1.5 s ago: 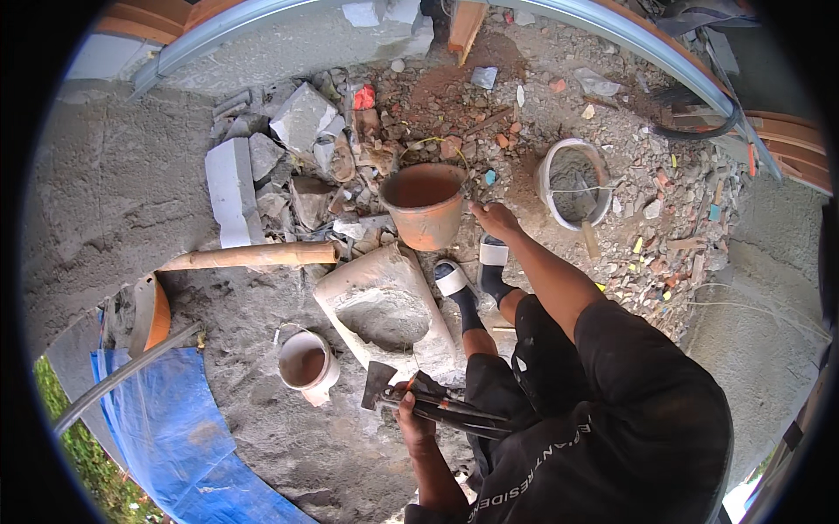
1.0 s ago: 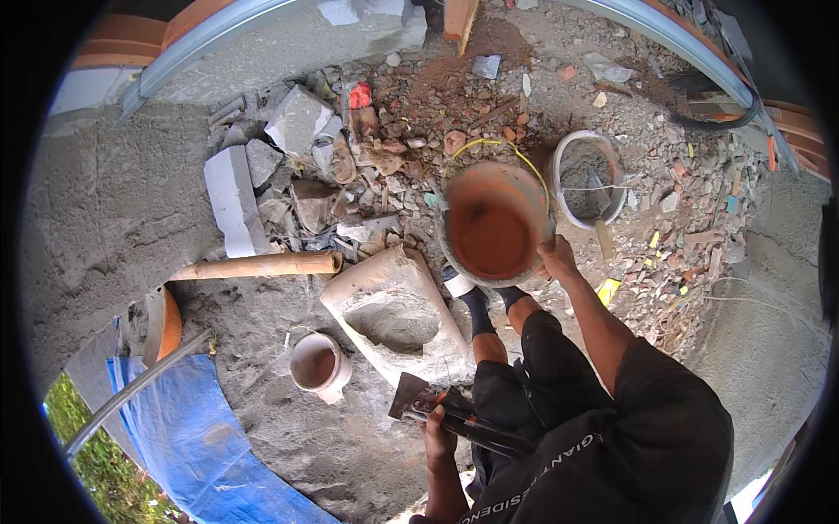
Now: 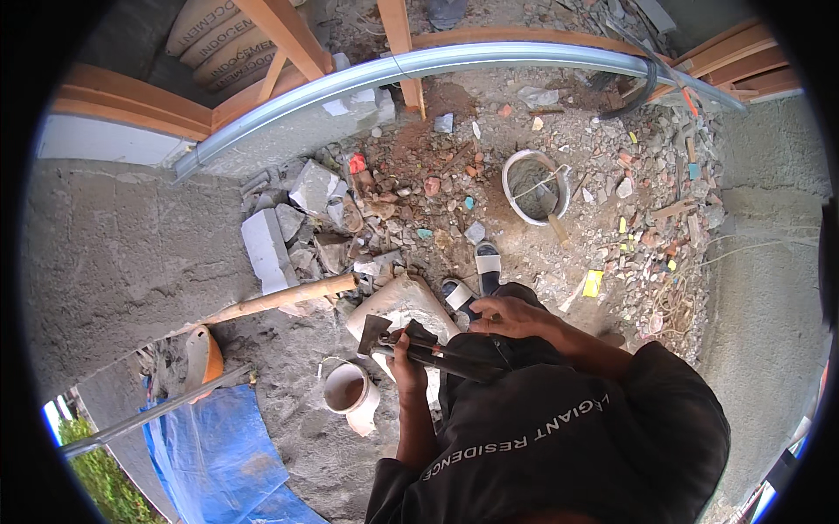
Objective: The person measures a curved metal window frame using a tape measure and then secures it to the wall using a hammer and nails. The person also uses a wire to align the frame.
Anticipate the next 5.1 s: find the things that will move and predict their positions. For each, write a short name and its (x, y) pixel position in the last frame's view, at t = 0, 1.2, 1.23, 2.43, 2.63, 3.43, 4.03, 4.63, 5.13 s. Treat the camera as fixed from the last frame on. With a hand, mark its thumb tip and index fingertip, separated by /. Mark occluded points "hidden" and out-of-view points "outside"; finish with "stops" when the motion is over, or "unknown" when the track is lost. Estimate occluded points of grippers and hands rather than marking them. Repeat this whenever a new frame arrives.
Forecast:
hatchet-style hammer with grey handle: (427, 354) (360, 236) (354, 239) (273, 270) (271, 261) (282, 231) (311, 240) (263, 230) (283, 233)
metal pincer pliers: hidden (333, 163) (330, 156) (250, 111) (284, 114) (361, 93) (406, 113) (335, 107) (342, 110)
left hand: (404, 336)/(411, 328) (294, 247)/(312, 230) (290, 251)/(307, 234) (242, 309)/(251, 292) (235, 297)/(245, 282) (235, 251)/(254, 237) (260, 264)/(277, 251) (225, 249)/(240, 235) (243, 257)/(259, 242)
right hand: (478, 329)/(478, 310) (357, 188)/(364, 181) (353, 178)/(361, 174) (258, 111)/(283, 112) (294, 115)/(324, 118) (370, 102)/(400, 113) (406, 117)/(432, 127) (348, 113)/(371, 119) (352, 110)/(381, 116)

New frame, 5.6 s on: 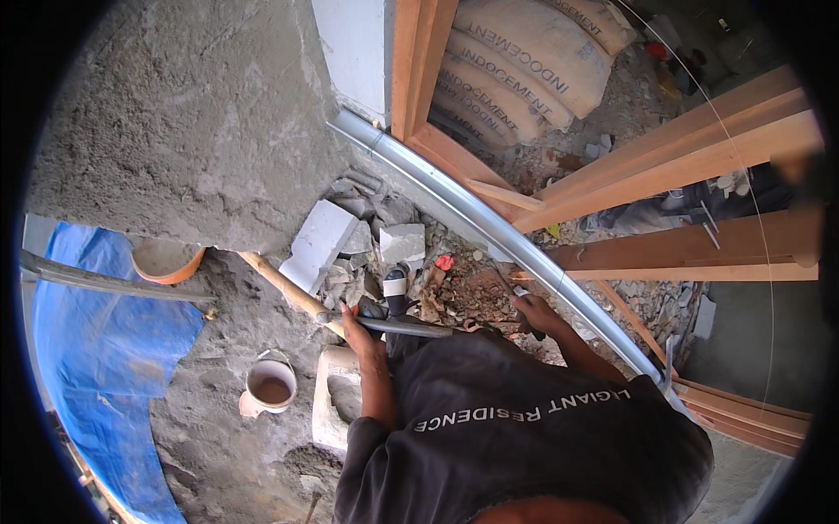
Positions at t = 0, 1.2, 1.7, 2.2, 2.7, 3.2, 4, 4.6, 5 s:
hatchet-style hammer with grey handle: (391, 325) (353, 324) (412, 295) (451, 297) (475, 276) (482, 280) (476, 285) (475, 286) (481, 266)
metal pincer pliers: (515, 296) (454, 156) (464, 159) stops
black and orange tape measure: hidden hidden (413, 282) (457, 290) (486, 271) (496, 279) (487, 279) (482, 283) (464, 288)
left hand: (341, 309)/(358, 306) (320, 302)/(336, 302) (395, 264)/(405, 273) (442, 269)/(448, 274) (476, 251)/(481, 256) (488, 259)/(491, 264) (476, 258)/(482, 266) (473, 261)/(476, 270) (446, 253)/(465, 265)
right hand: (513, 298)/(517, 310) (463, 177)/(474, 161) (421, 325)/(432, 307) (453, 325)/(465, 305) (479, 305)/(494, 282) (478, 307)/(494, 288) (476, 310)/(488, 287) (477, 312)/(492, 282) (485, 307)/(494, 280)

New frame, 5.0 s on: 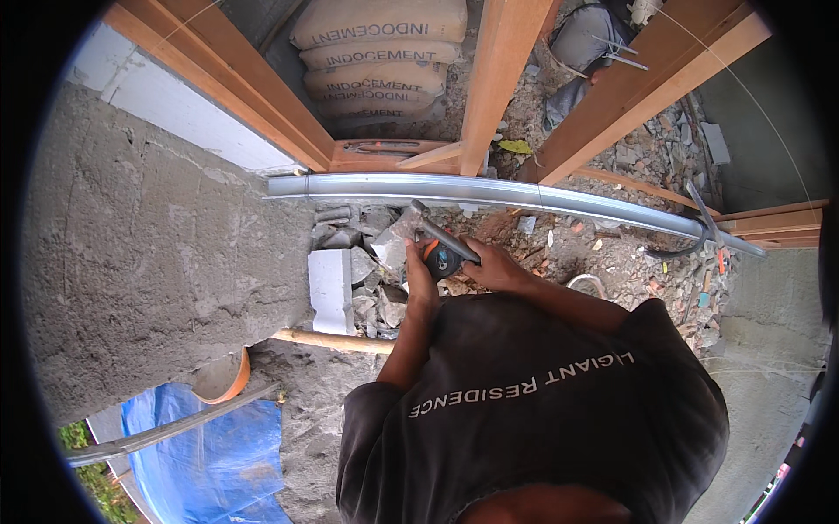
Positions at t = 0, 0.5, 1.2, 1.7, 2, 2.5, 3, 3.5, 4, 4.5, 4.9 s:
hatchet-style hammer with grey handle: (439, 233) (479, 210) (480, 209) (481, 216) (500, 222) (502, 200) (505, 189) (512, 194) (526, 188) stops
black and orange tape measure: (440, 259) (424, 261) (415, 247) (380, 254) (357, 271) (370, 312) (404, 303) (425, 305) (453, 270) (507, 223) (585, 208)
left hand: (403, 241)/(431, 238) (406, 249)/(415, 251) (399, 238)/(400, 233) (364, 249)/(363, 243) (339, 268)/(340, 264) (351, 311)/(349, 306) (385, 303)/(381, 295) (406, 298)/(409, 294) (437, 260)/(442, 260) (473, 244)/(468, 248) (463, 252)/(457, 252)
right hand: (465, 266)/(460, 237) (486, 241)/(498, 239) (484, 240)/(496, 241) (495, 245)/(506, 244) (516, 243)/(524, 238) (520, 215)/(522, 205) (522, 201)/(517, 192) (529, 199)/(524, 196) (463, 280)/(456, 269) (518, 225)/(512, 216) (585, 204)/(586, 217)

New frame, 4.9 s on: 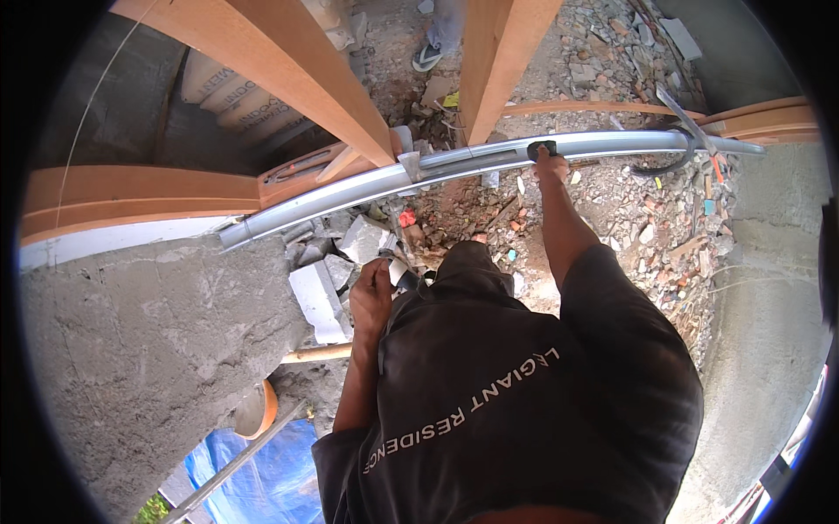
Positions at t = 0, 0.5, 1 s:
left hand: (385, 266)/(383, 263) (385, 229)/(385, 222) (263, 243)/(268, 231)
right hand: (539, 147)/(547, 159) (459, 177)/(474, 147) (464, 187)/(452, 183)

